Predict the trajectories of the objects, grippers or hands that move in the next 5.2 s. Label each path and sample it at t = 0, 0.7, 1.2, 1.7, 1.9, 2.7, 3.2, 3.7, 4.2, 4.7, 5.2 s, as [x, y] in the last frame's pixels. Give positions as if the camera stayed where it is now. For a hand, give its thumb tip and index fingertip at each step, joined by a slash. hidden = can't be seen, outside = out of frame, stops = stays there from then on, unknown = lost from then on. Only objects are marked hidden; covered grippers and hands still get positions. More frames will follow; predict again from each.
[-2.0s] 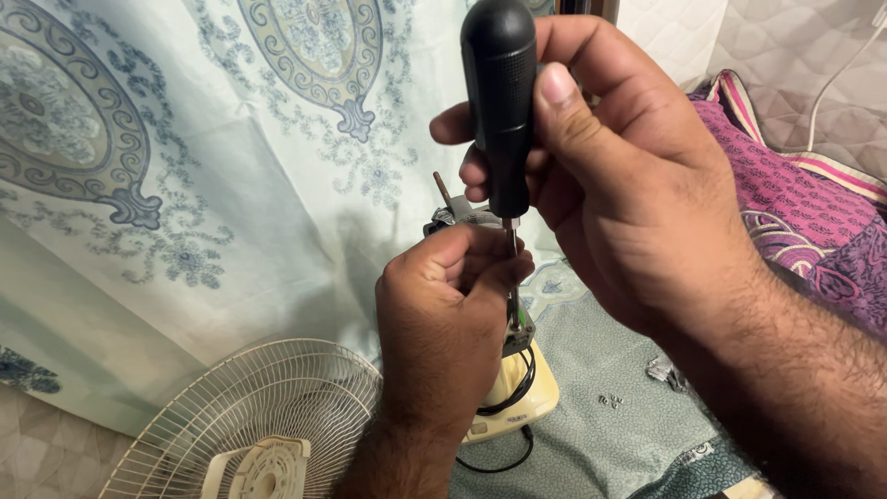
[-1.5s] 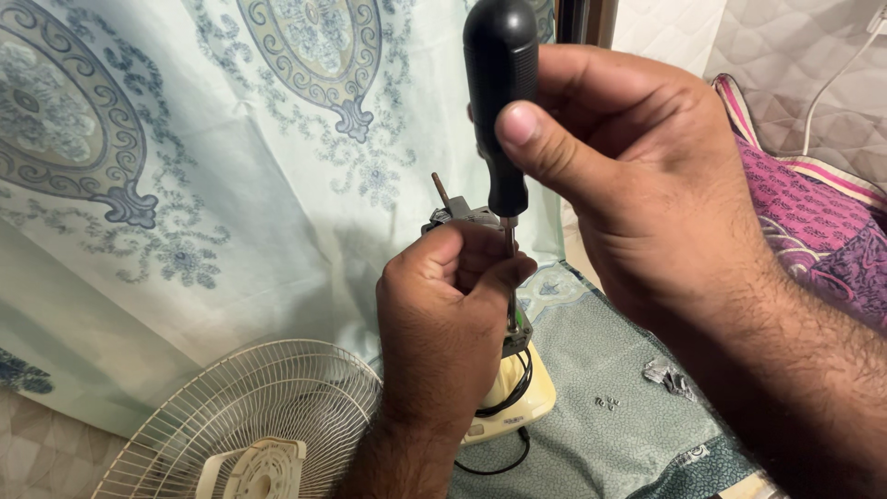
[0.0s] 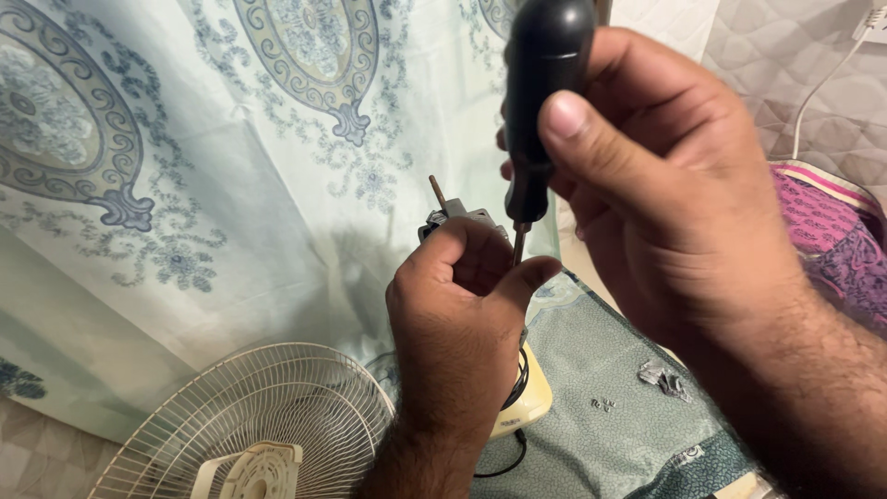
black-handled screwdriver: [531, 166] [718, 309] [655, 427] [614, 437] [599, 435] [593, 437] [588, 437] [582, 433] [573, 423] stops
left hand: [557, 265]/[518, 265] [597, 295]/[575, 285] [548, 342]/[503, 258] [550, 325]/[477, 212] [548, 314]/[476, 213] [535, 320]/[472, 216] [536, 327]/[471, 214] [529, 329]/[469, 214] stops
right hand: [558, 109]/[533, 73] [807, 215]/[690, 270] [705, 449]/[615, 407] [641, 459]/[616, 440] [617, 451]/[586, 426] [624, 442]/[567, 444] [603, 431]/[577, 478] [586, 424]/[576, 484] [578, 432]/[583, 497] [573, 434]/[574, 495] [572, 429]/[576, 497]

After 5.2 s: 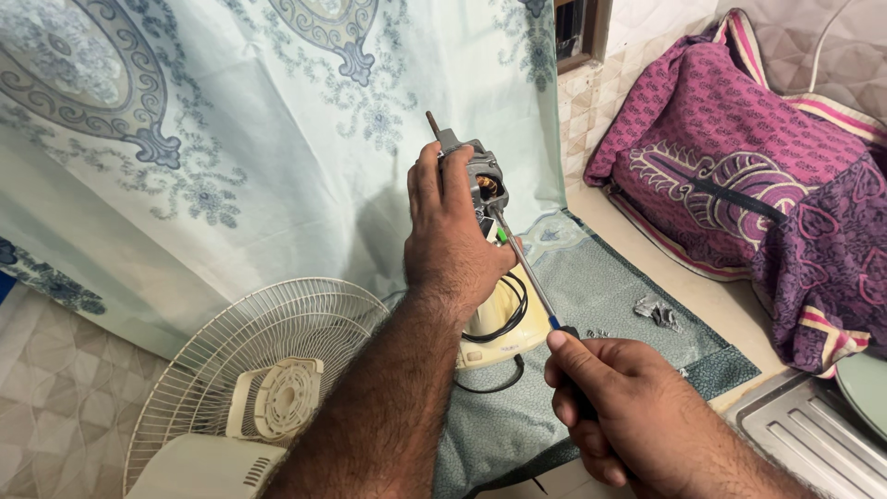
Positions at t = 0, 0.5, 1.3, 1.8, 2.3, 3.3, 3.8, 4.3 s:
black-handled screwdriver: [561, 331] [562, 330] [568, 333] [595, 334] [563, 329] [586, 337] [581, 327] [564, 335]
right hand: [555, 335]/[555, 391] [553, 337]/[564, 399] [557, 346]/[570, 390] [579, 349]/[609, 374] [597, 335]/[574, 360] [556, 344]/[580, 343] [608, 330]/[584, 348] [581, 332]/[555, 356]

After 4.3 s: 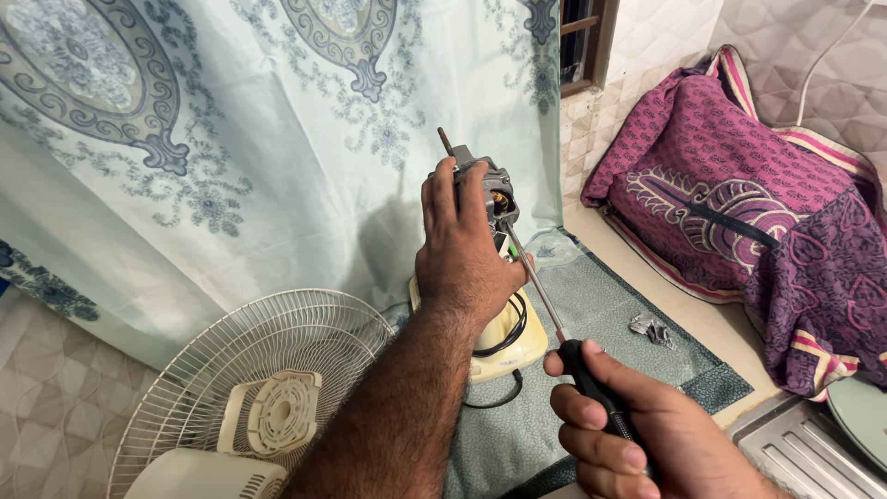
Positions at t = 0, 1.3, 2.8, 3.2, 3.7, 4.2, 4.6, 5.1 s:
right hand: [588, 351]/[562, 374] [604, 354]/[591, 388] [603, 350]/[576, 382] [588, 351]/[556, 388] [583, 370]/[584, 401] [587, 364]/[577, 392] [595, 356]/[568, 392] [586, 375]/[585, 398]

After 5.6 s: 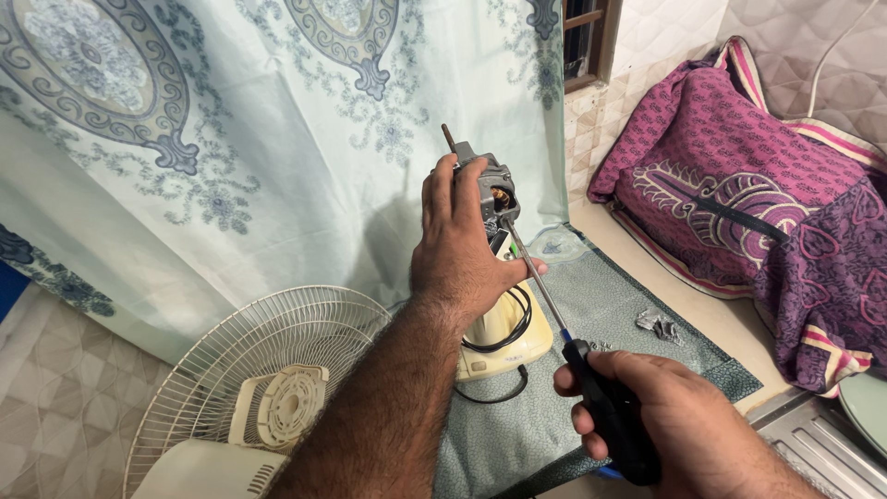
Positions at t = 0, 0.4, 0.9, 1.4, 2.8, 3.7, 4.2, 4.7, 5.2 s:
black-handled screwdriver: [575, 352] [581, 348] [574, 355] [577, 354] [577, 353] [586, 356] [618, 305] [694, 240] [621, 265]
left hand: [541, 274]/[478, 155] [532, 270]/[482, 153] [530, 269]/[482, 154] [528, 269]/[482, 154] [524, 268]/[480, 157] [529, 271]/[479, 159] [537, 283]/[478, 152] [533, 283]/[479, 149] [506, 267]/[474, 218]
right hand: [597, 356]/[563, 385] [584, 364]/[578, 384] [581, 364]/[566, 391] [586, 349]/[574, 383] [581, 362]/[574, 375] [583, 372]/[590, 382] [635, 346]/[635, 315] [716, 221]/[737, 195] [587, 228]/[598, 207]

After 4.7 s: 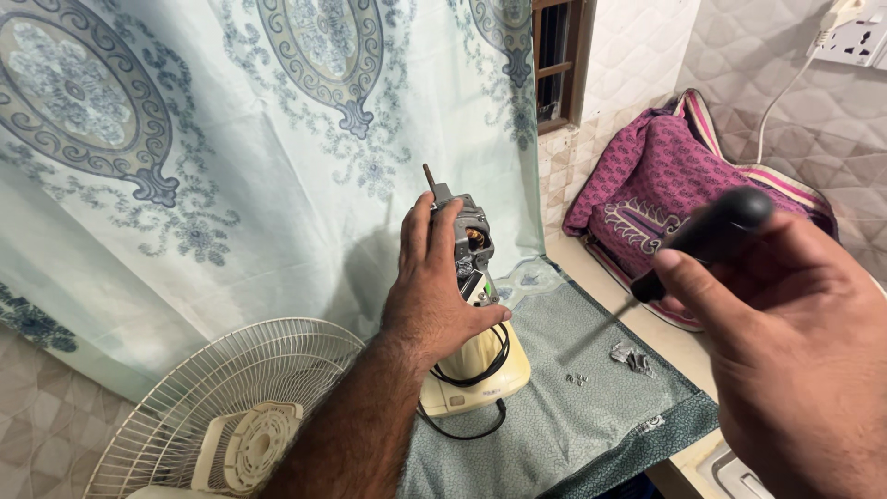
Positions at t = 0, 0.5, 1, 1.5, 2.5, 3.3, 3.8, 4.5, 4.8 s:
black-handled screwdriver: [654, 283] [590, 304] [539, 305] [535, 303] [545, 300] [548, 356] [556, 359] [601, 363] [625, 401]
left hand: [509, 319]/[457, 190] [482, 304]/[451, 255] [476, 299]/[462, 285] [478, 296]/[460, 277] [486, 301]/[468, 280] [490, 313]/[469, 274] [445, 326]/[421, 293] [524, 364]/[528, 362] [546, 369]/[547, 365]
right hand: [672, 266]/[690, 243] [557, 269]/[567, 248] [496, 305]/[494, 299] [485, 301]/[491, 303] [501, 286]/[501, 279] [545, 290]/[545, 287] [557, 292]/[561, 291] [575, 313]/[577, 307] [595, 351]/[597, 347]

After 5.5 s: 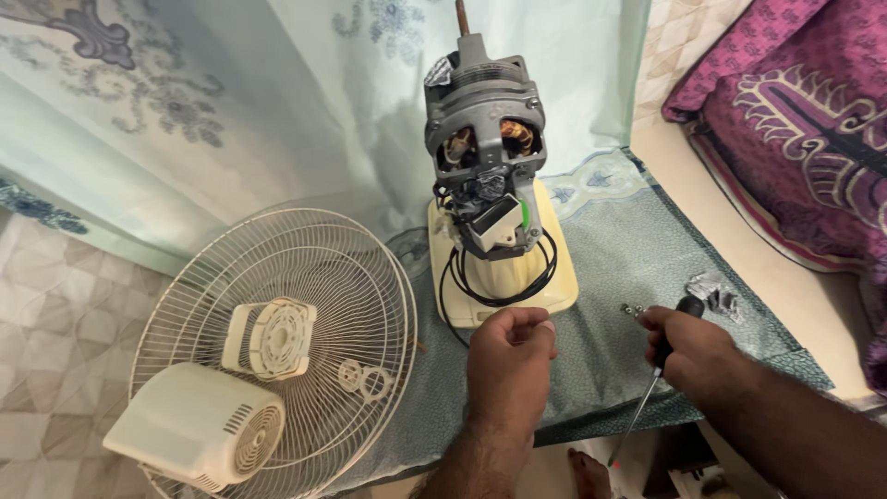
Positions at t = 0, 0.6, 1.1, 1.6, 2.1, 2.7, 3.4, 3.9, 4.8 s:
black-handled screwdriver: [661, 360] [677, 360] [618, 284] [583, 291] [571, 305] [567, 338] [572, 326] [582, 320] [659, 282]
black and white box capacitor: [498, 223] [498, 223] [498, 223] [495, 222] [461, 252] [468, 283] [473, 279] [479, 272] [480, 267]
left hand: [551, 325]/[550, 319] [507, 292]/[497, 282] [458, 268]/[458, 244] [445, 222]/[442, 212] [435, 221]/[455, 213] [461, 236]/[450, 215] [478, 255]/[465, 225] [478, 247]/[464, 230] [420, 225]/[444, 223]
right hand: [643, 313]/[651, 322] [669, 318]/[669, 326] [607, 202]/[612, 207] [538, 234]/[538, 207] [511, 260]/[506, 234] [500, 294]/[494, 272] [513, 279]/[518, 286] [527, 272]/[531, 276] [684, 226]/[673, 259]

